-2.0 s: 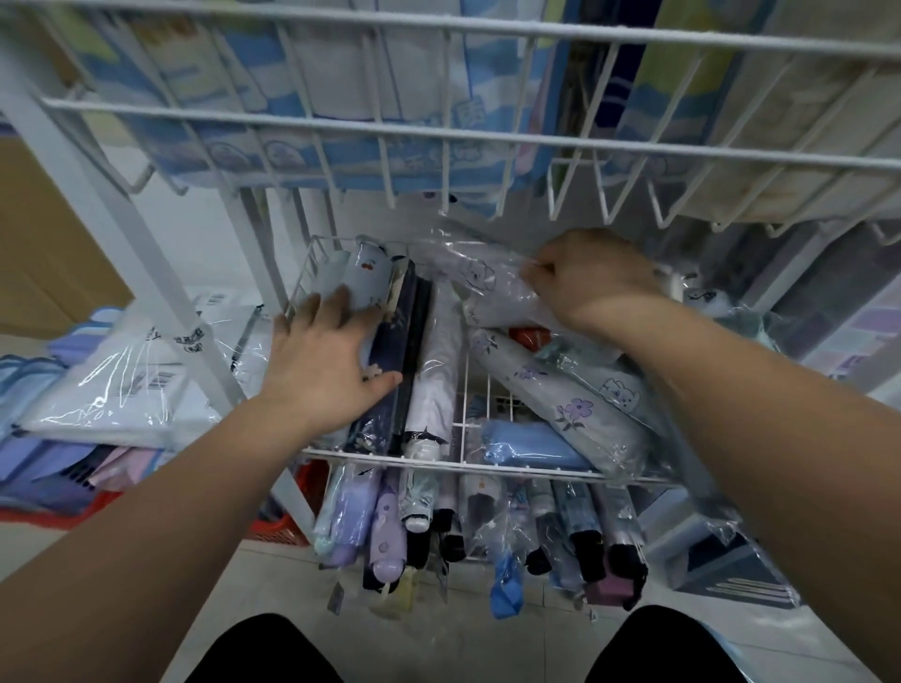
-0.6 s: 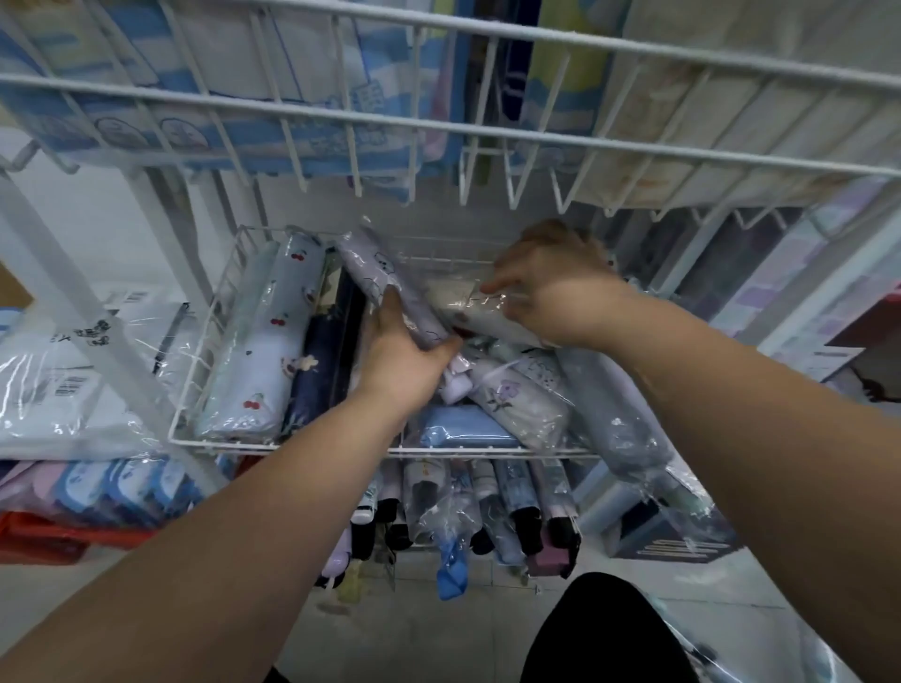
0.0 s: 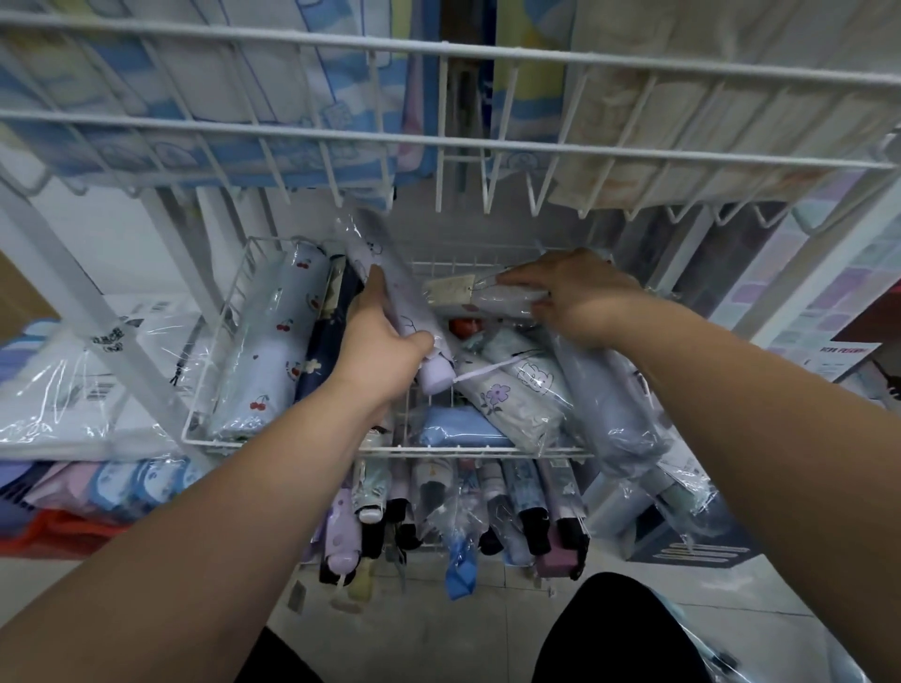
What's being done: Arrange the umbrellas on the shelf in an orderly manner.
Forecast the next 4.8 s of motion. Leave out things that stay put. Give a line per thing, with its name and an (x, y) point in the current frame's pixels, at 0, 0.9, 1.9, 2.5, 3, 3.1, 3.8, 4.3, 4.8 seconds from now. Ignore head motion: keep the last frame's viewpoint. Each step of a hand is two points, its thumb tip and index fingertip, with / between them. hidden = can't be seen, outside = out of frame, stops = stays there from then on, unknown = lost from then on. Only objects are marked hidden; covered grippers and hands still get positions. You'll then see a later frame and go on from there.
lavender umbrella with cartoon logo: (400, 301) (435, 331) (417, 325) (417, 325) (418, 340) (415, 336) (279, 331) (274, 326) (310, 325)
blue-grey patterned umbrella: (605, 390) (636, 352) (343, 351) (333, 350) (332, 342) (332, 342) (332, 342) (334, 349) (373, 324)
pale lilac umbrella with cream handle and tag: (486, 297) (506, 306) (506, 306) (506, 306) (506, 306) (506, 306) (506, 306) (506, 306) (481, 303)
left hand: (424, 337)/(380, 265) (468, 370)/(423, 307) (347, 390)/(340, 334) (298, 380)/(305, 320) (315, 372)/(310, 316) (304, 379)/(299, 316) (244, 360)/(247, 305) (304, 380)/(280, 315) (421, 361)/(405, 322)
right hand: (537, 300)/(498, 271) (603, 326)/(634, 267) (341, 350)/(360, 316) (338, 356)/(346, 322) (415, 343)/(424, 291) (415, 331)/(423, 285) (280, 330)/(301, 295) (341, 343)/(361, 309) (513, 324)/(517, 282)

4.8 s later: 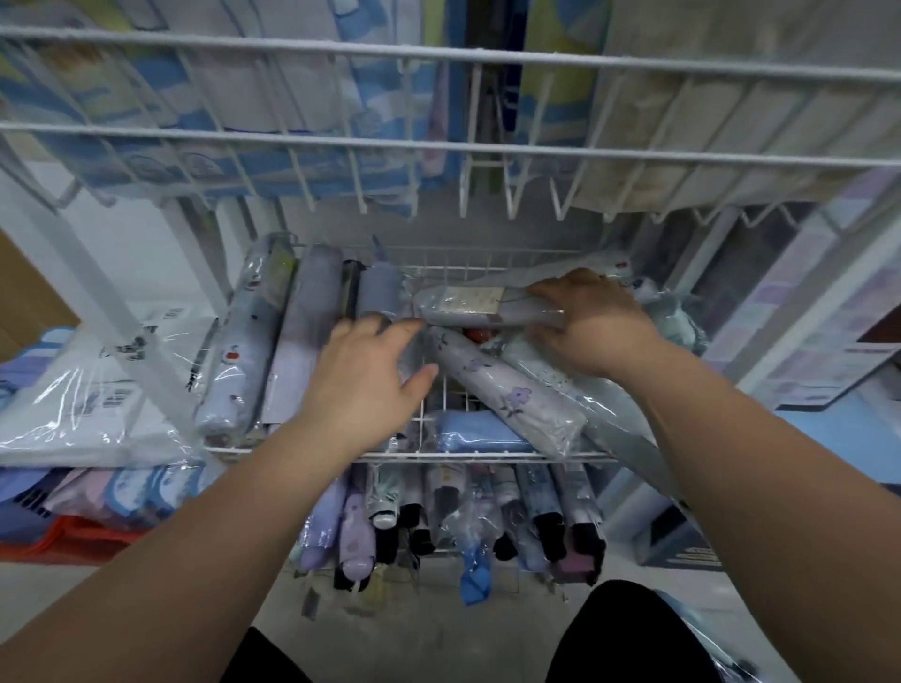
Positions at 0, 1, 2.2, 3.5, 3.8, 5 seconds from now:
grey umbrella with purple flowers: (504, 391) (492, 375) (263, 284) (267, 335) stops
pale lilac umbrella with cream handle and tag: (496, 307) (535, 287) (309, 344) (405, 335) stops
light mint umbrella with white label: (591, 401) (591, 401) (591, 401) (608, 394) (584, 365) (638, 357)
blue umbrella with black handle: (486, 432) (486, 432) (486, 432) (525, 419) (470, 393) (488, 388)
left hand: (437, 366)/(419, 327) (504, 372)/(473, 318) (328, 339)/(313, 288) (515, 419)/(536, 381) (444, 394)/(466, 354) (448, 389)/(457, 355)
right hand: (528, 327)/(530, 285) (570, 302)/(575, 271) (351, 368)/(373, 364) (602, 420)/(607, 362) (575, 380)/(586, 328) (634, 369)/(645, 318)

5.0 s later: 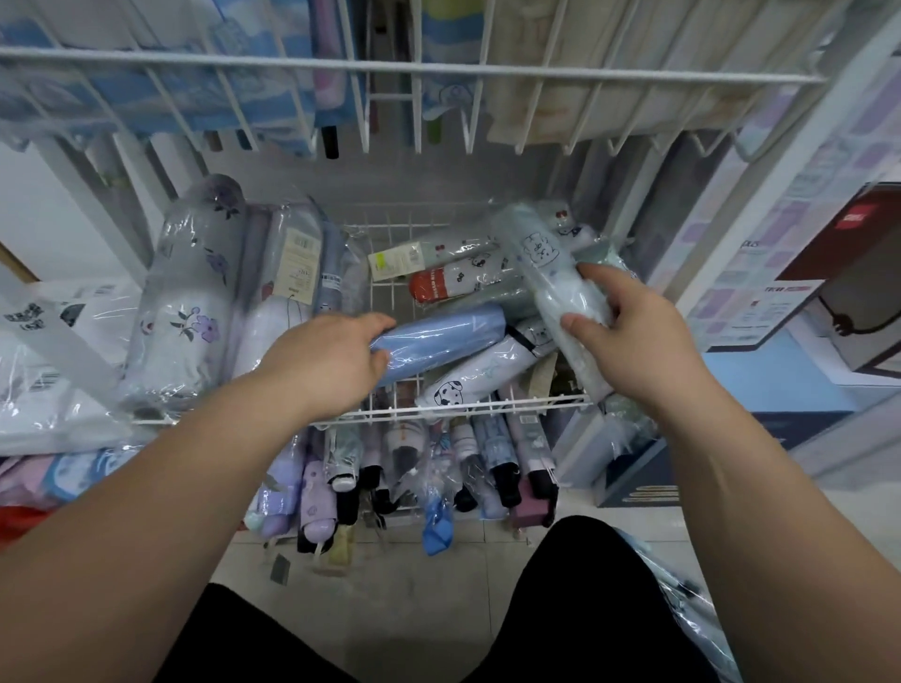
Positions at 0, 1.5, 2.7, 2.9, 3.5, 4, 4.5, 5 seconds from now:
light mint umbrella with white label: (563, 299) (388, 294) (265, 291) (352, 302) (373, 334) (383, 313) (382, 319) (373, 321)
blue umbrella with black handle: (429, 344) (342, 400) (463, 246) (540, 270) (466, 324) (495, 304) (491, 310) (487, 309)
left hand: (385, 345)/(395, 312) (399, 294)/(383, 247) (279, 268)/(250, 179) (360, 305)/(347, 232) (382, 330)/(373, 281) (402, 357)/(399, 291) (405, 337)/(400, 272) (395, 322)/(390, 279)
right hand: (567, 314)/(577, 263) (423, 303)/(406, 269) (438, 212)/(459, 201) (517, 209)/(539, 224) (458, 351)/(460, 308) (466, 304)/(457, 270) (478, 322)/(459, 280) (473, 321)/(456, 281)

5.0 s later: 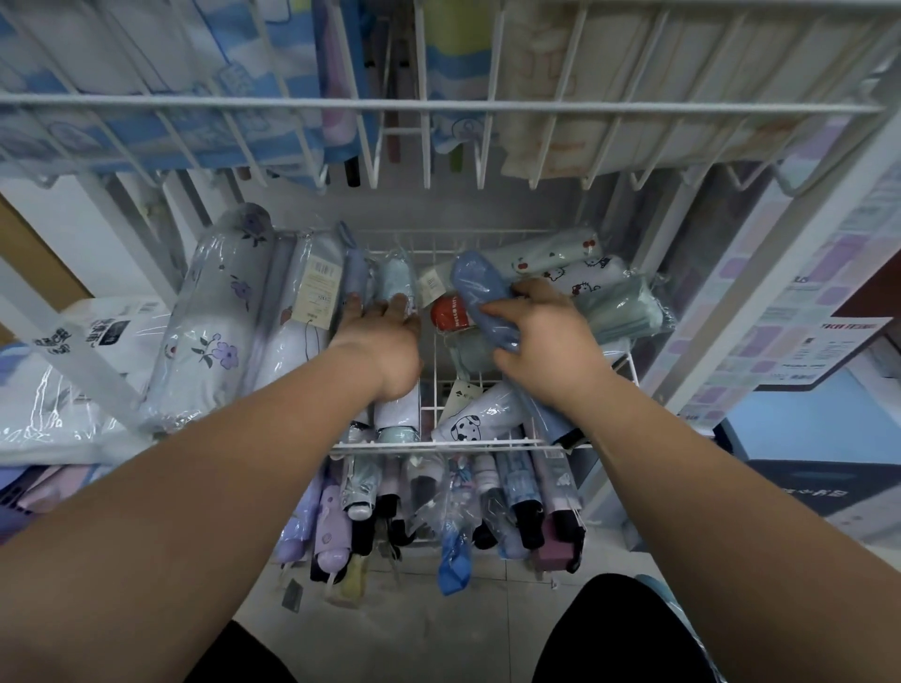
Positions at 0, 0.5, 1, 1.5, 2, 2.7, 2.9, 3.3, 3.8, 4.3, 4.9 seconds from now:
light mint umbrella with white label: (397, 349) (401, 413) stops
blue umbrella with black handle: (512, 342) (512, 372) (495, 350) (380, 326) (365, 335) (376, 330) stops
sage green umbrella: (584, 321) (570, 327) (571, 330) (488, 286) (443, 327) (433, 344) (451, 390) stops
pale grey panda umbrella: (489, 414) (489, 414) (489, 414) (489, 414) (489, 414) (544, 385) (576, 379) (596, 358) (552, 323) (484, 293) (479, 302)
left hand: (418, 351)/(416, 307) (513, 342)/(473, 312) (520, 347)/(446, 284) (412, 323)/(384, 247) (398, 351)/(392, 277) (437, 351)/(428, 323) (523, 383)/(540, 324) (539, 398)/(553, 316) (515, 342)/(501, 260) (482, 284)/(417, 215) (490, 349)/(442, 276)
right hand: (498, 354)/(481, 312) (566, 338)/(553, 314) (589, 335)/(583, 303) (531, 308)/(562, 300) (470, 340)/(500, 301) (529, 380)/(551, 356) (552, 399)/(563, 351) (588, 381)/(585, 336) (529, 358)/(545, 299) (492, 367)/(514, 306) (471, 382)/(522, 333)

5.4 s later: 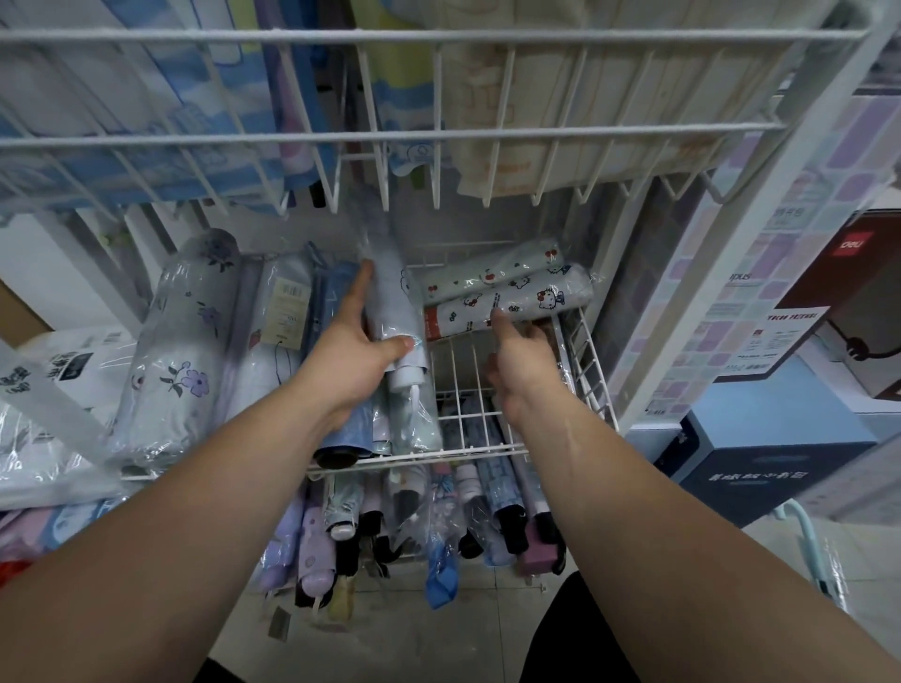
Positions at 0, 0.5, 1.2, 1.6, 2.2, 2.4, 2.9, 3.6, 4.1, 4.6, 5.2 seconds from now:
pale grey panda umbrella: (393, 303) (390, 301) (376, 306) (390, 307) (388, 311) (391, 312) (410, 319) (414, 322) (437, 338) (536, 335) (563, 334)
white Hello Kitty umbrella with red end: (507, 303) (491, 278) (440, 351) (451, 357) stops
pale green cherry-print umbrella: (493, 270) (493, 270) (493, 270) (502, 269) (517, 249) (518, 267) (497, 309) (498, 356) (502, 352) (501, 342) (498, 330)
left hand: (414, 341)/(368, 262) (408, 347)/(372, 271) (401, 353)/(372, 275) (409, 354)/(383, 279) (408, 356)/(378, 280) (411, 358)/(383, 282) (423, 370)/(406, 289) (423, 374)/(410, 292) (451, 380)/(444, 303) (550, 374)/(532, 315) (570, 380)/(545, 310)
right hand: (489, 307)/(518, 321) (480, 286)/(500, 283) (444, 337)/(460, 327) (471, 306)/(479, 265) (500, 276)/(492, 245) (509, 267)/(504, 257) (508, 321)/(485, 296) (498, 393)/(486, 353) (499, 372)/(501, 344) (564, 361)/(553, 341) (570, 368)/(567, 345)

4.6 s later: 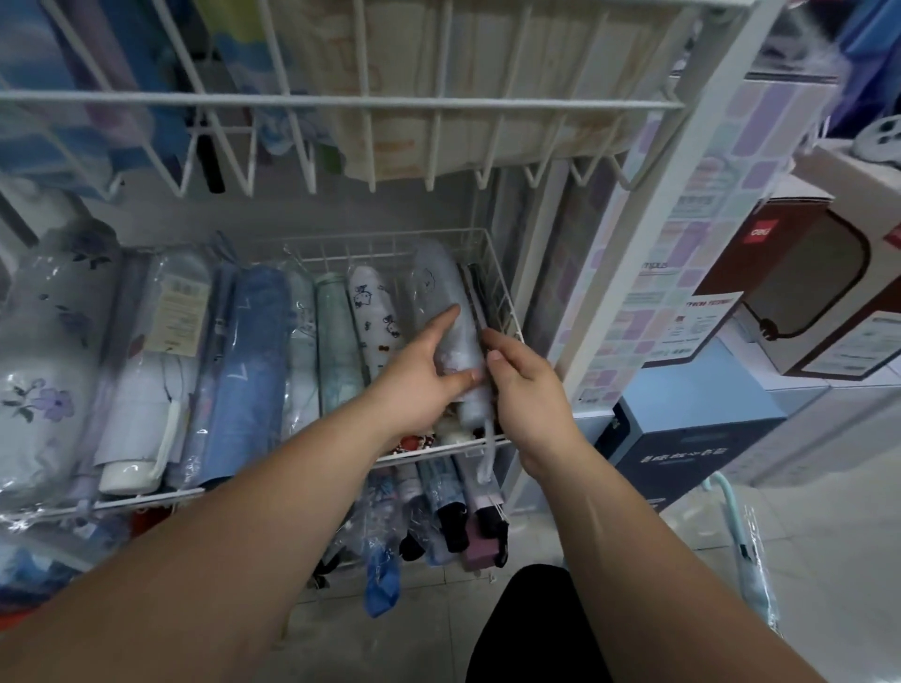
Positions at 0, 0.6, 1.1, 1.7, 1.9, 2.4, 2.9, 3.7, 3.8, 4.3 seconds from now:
pale lilac umbrella with cream handle and tag: (159, 373) (159, 373) (159, 373) (159, 373) (159, 373) (159, 373) (159, 373) (159, 373) (159, 373) (143, 350)
blue umbrella with black handle: (248, 375) (248, 375) (248, 375) (251, 377) (250, 380) (369, 355) (429, 343) (434, 343) (432, 342) (414, 343)
pale grey panda umbrella: (452, 331) (481, 329) (446, 328) (452, 317) stops
white Hello Kitty umbrella with red end: (383, 345) (383, 345) (383, 345) (364, 361) (376, 360) (409, 356) (379, 331) stops
left hand: (478, 369)/(459, 307) (499, 374)/(474, 302) (414, 375)/(426, 317) (291, 393)/(272, 341) (282, 401)/(277, 343) (378, 354)/(365, 308) (441, 348)/(423, 308) (441, 390)/(421, 313) (416, 385)/(407, 316) (152, 365)/(137, 307)
right hand: (491, 355)/(482, 334) (497, 363)/(496, 338) (465, 349)/(459, 319) (380, 373)/(361, 337) (397, 369)/(373, 315) (437, 342)/(428, 329) (487, 338)/(475, 322) (460, 362)/(448, 333) (462, 359)/(446, 334) (207, 358)/(215, 327)

